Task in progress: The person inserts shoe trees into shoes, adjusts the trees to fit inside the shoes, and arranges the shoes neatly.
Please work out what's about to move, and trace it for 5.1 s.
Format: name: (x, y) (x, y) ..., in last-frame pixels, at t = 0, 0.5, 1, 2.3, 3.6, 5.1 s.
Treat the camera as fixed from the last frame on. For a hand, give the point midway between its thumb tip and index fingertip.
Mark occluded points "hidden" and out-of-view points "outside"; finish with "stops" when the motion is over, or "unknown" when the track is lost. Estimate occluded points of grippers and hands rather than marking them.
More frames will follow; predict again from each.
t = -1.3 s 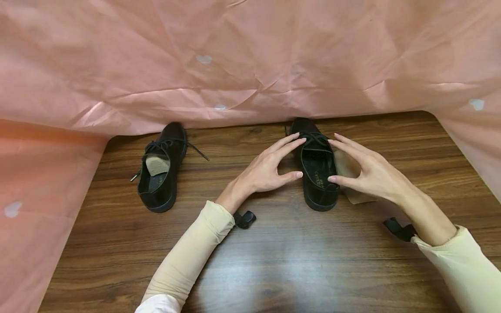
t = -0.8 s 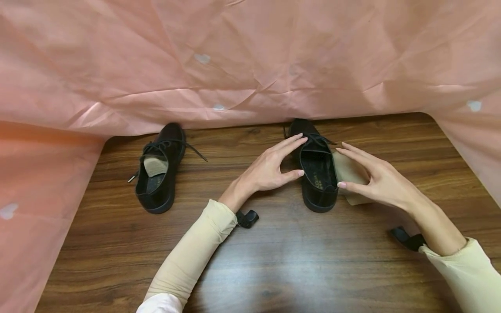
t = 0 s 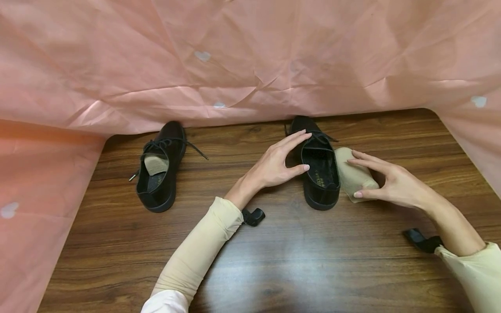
beige shoe tree insert: (355, 175) (357, 174) (356, 172) (359, 170) (362, 181) (335, 179)
right hand: (356, 178) (360, 184) (362, 182) (369, 180) (374, 186) (346, 184)

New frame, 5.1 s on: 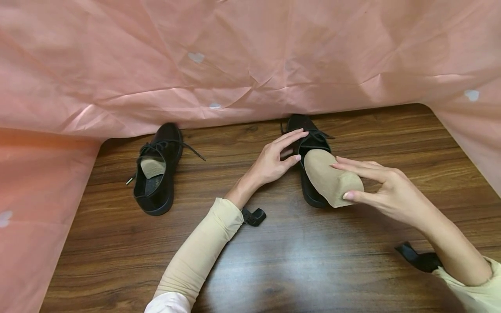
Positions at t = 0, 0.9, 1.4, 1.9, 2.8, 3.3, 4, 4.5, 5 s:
beige shoe tree insert: (333, 178) (329, 174) (327, 172) (325, 170) (322, 167) (319, 165) (317, 162) stops
right hand: (343, 181) (345, 170) (343, 168) (340, 168) (336, 162) (331, 159) (328, 155) (324, 154) (323, 153)

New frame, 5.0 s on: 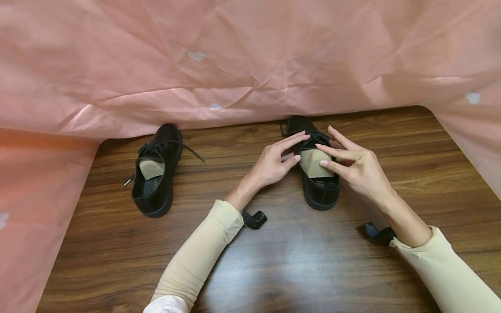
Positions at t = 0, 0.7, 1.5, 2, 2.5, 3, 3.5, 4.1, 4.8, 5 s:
right hand: (324, 155) (323, 153) (321, 147) (320, 145) (321, 144) (326, 145) (333, 152) (336, 166) (332, 169) (332, 169)

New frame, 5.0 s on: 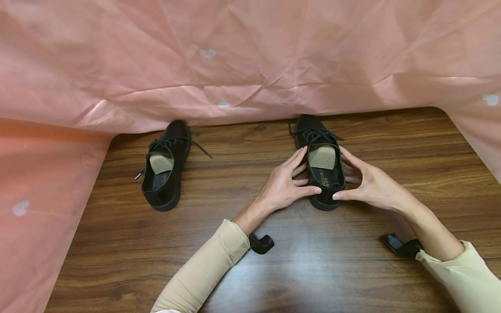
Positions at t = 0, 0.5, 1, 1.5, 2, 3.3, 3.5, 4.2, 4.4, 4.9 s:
black lace-up shoe: (322, 163) (316, 163) (310, 163) (300, 165) (287, 164) (255, 165) (248, 165) (234, 165) (230, 164) (220, 162)
beige shoe tree insert: (322, 157) (317, 158) (311, 159) (300, 161) (288, 161) (255, 162) (248, 162) (233, 162) (229, 161) (219, 159)
left hand: (319, 166) (313, 168) (307, 169) (296, 171) (284, 171) (251, 173) (244, 173) (227, 171) (223, 171) (213, 169)
right hand: (340, 170) (334, 172) (327, 174) (317, 175) (304, 176) (269, 176) (261, 175) (246, 173) (242, 172) (232, 170)

